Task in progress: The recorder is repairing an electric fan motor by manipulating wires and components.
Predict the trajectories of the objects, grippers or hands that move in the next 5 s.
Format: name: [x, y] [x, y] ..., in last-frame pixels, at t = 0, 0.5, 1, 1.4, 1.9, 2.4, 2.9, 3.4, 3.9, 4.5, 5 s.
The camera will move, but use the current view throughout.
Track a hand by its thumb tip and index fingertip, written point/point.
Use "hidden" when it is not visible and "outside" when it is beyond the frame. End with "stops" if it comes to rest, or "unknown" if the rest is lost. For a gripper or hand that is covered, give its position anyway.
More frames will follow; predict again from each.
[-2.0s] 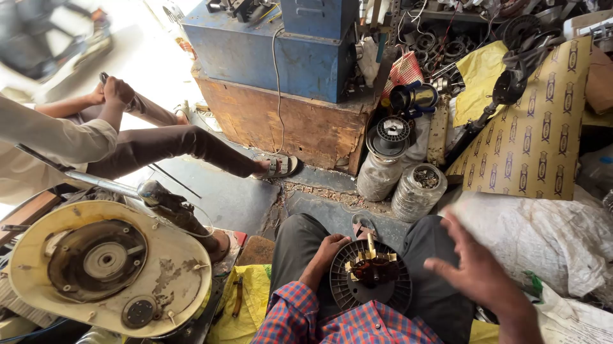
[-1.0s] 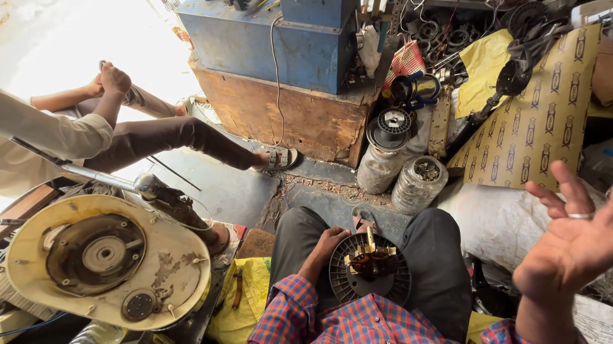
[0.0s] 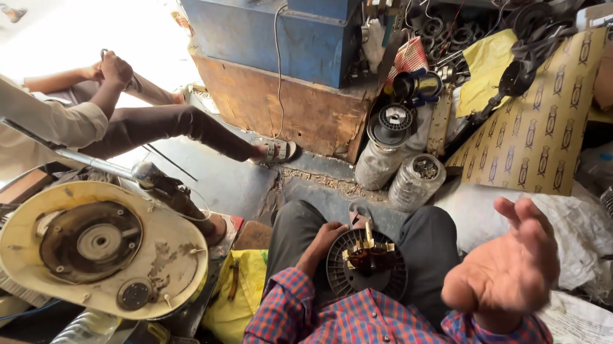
right hand: [445, 303]/[535, 276] [415, 229]/[444, 208] [414, 230]/[443, 209] [414, 230]/[442, 209] [414, 230]/[442, 209] [414, 232]/[444, 211] [405, 228]/[431, 204] [407, 228]/[433, 206] [407, 228]/[433, 206] [408, 228]/[433, 207] [412, 223]/[445, 197]

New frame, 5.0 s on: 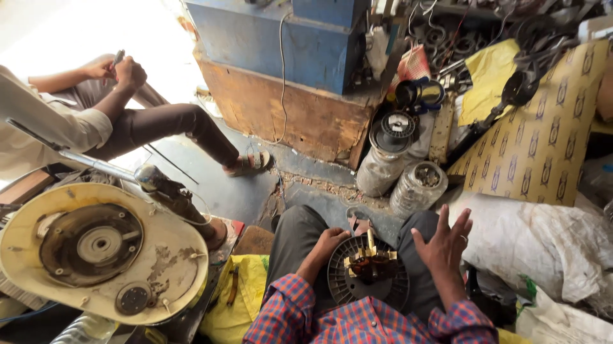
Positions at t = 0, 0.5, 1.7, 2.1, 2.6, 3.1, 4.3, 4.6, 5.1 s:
right hand: [414, 232]/[447, 206] [409, 239]/[417, 228] [410, 238]/[418, 225] [410, 238]/[418, 226] [410, 237]/[418, 225] [409, 237]/[417, 225] [424, 229]/[449, 188] [391, 238]/[408, 210] [395, 239]/[410, 211]

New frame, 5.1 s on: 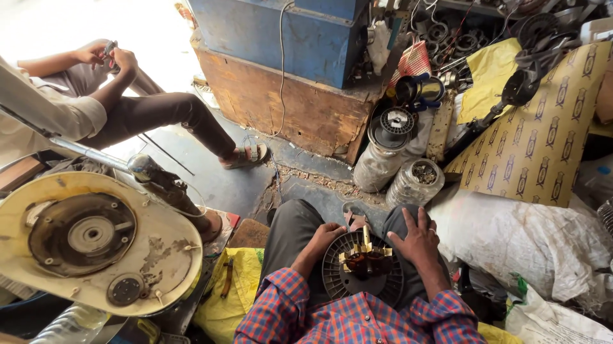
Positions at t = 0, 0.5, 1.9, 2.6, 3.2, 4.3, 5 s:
right hand: [389, 235]/[405, 208] [402, 238]/[422, 213] [401, 238]/[421, 213] [401, 237]/[421, 213] [401, 239]/[420, 212] [395, 248]/[399, 232] [393, 215]/[412, 191]

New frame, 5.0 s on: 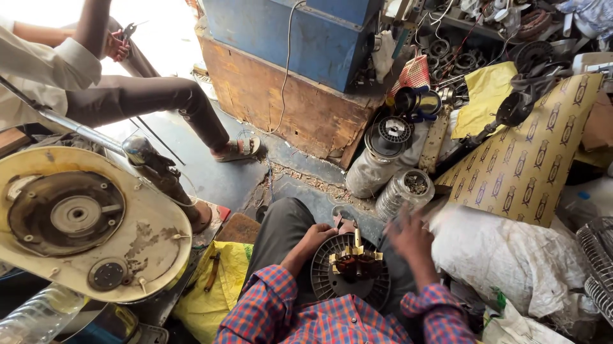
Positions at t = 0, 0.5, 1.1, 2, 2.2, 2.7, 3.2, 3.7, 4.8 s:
fan motor stator with shaft on a round black base: [355, 265] [355, 265] [355, 265] [355, 265] [355, 265] [355, 265] [364, 251] [367, 246] [360, 257]
left hand: [336, 229]/[338, 234] [337, 230]/[339, 236] [337, 230]/[339, 235] [336, 229]/[338, 237] [336, 229]/[338, 236] [335, 229]/[337, 236] [344, 242]/[347, 234] [365, 252]/[365, 240] [371, 236]/[364, 235]
right hand: [386, 222]/[406, 200] [389, 238]/[405, 217] [387, 237]/[403, 216] [376, 236]/[389, 214] [385, 239]/[401, 217] [390, 239]/[407, 220] [389, 252]/[394, 240] [375, 253]/[378, 249] [376, 230]/[382, 230]

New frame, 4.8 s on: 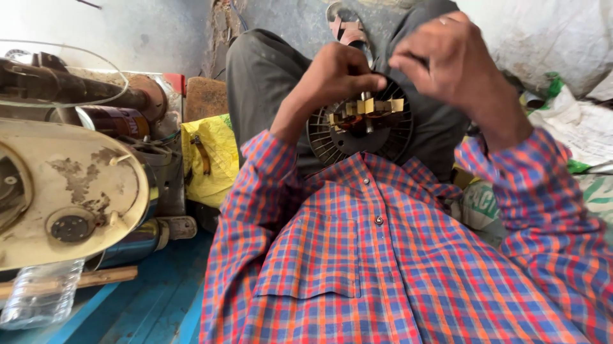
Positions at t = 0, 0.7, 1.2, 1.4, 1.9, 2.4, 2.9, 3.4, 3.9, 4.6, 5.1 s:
fan motor stator with shaft on a round black base: [366, 114] [372, 114] [370, 108] [365, 114] [371, 112] [364, 108] [364, 109] [367, 105] [362, 113] [363, 130] [365, 117]
left hand: [380, 74]/[368, 74] [391, 87]/[380, 78] [373, 120]/[367, 118] [388, 79]/[374, 71] [359, 120]/[352, 110] [360, 123]/[340, 82] [364, 117]/[344, 75] [370, 120]/[371, 104] [368, 123]/[368, 113] [370, 127]/[367, 120] [369, 131]/[369, 121]
right hand: [387, 68]/[398, 62] [399, 59]/[403, 54] [374, 77]/[371, 70] [406, 61]/[412, 57] [387, 60]/[387, 53] [382, 125]/[384, 93] [377, 118]/[379, 103] [388, 106]/[393, 102] [383, 108]/[388, 94] [417, 88]/[404, 64] [370, 85]/[353, 85]

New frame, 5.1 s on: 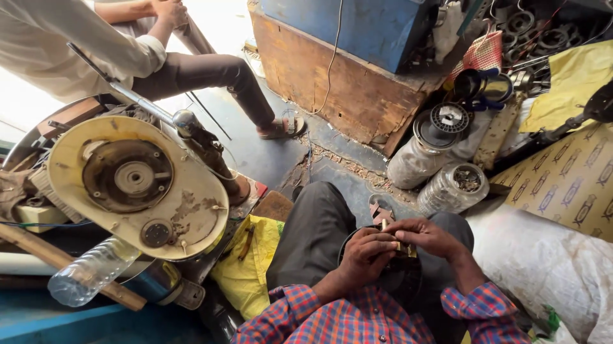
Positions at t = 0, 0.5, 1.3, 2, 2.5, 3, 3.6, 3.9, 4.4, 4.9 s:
left hand: [393, 253]/[395, 244] [398, 261]/[393, 230] [394, 263]/[393, 258] [409, 239]/[404, 230] [407, 229]/[406, 228] [393, 277]/[396, 272] [379, 261]/[370, 283] [388, 277]/[375, 289] [386, 280]/[377, 295] [392, 281]/[382, 290]
right hand: [398, 235]/[386, 231] [400, 238]/[401, 236] [399, 230]/[400, 225] [420, 226]/[426, 221] [526, 249]/[526, 243] unknown

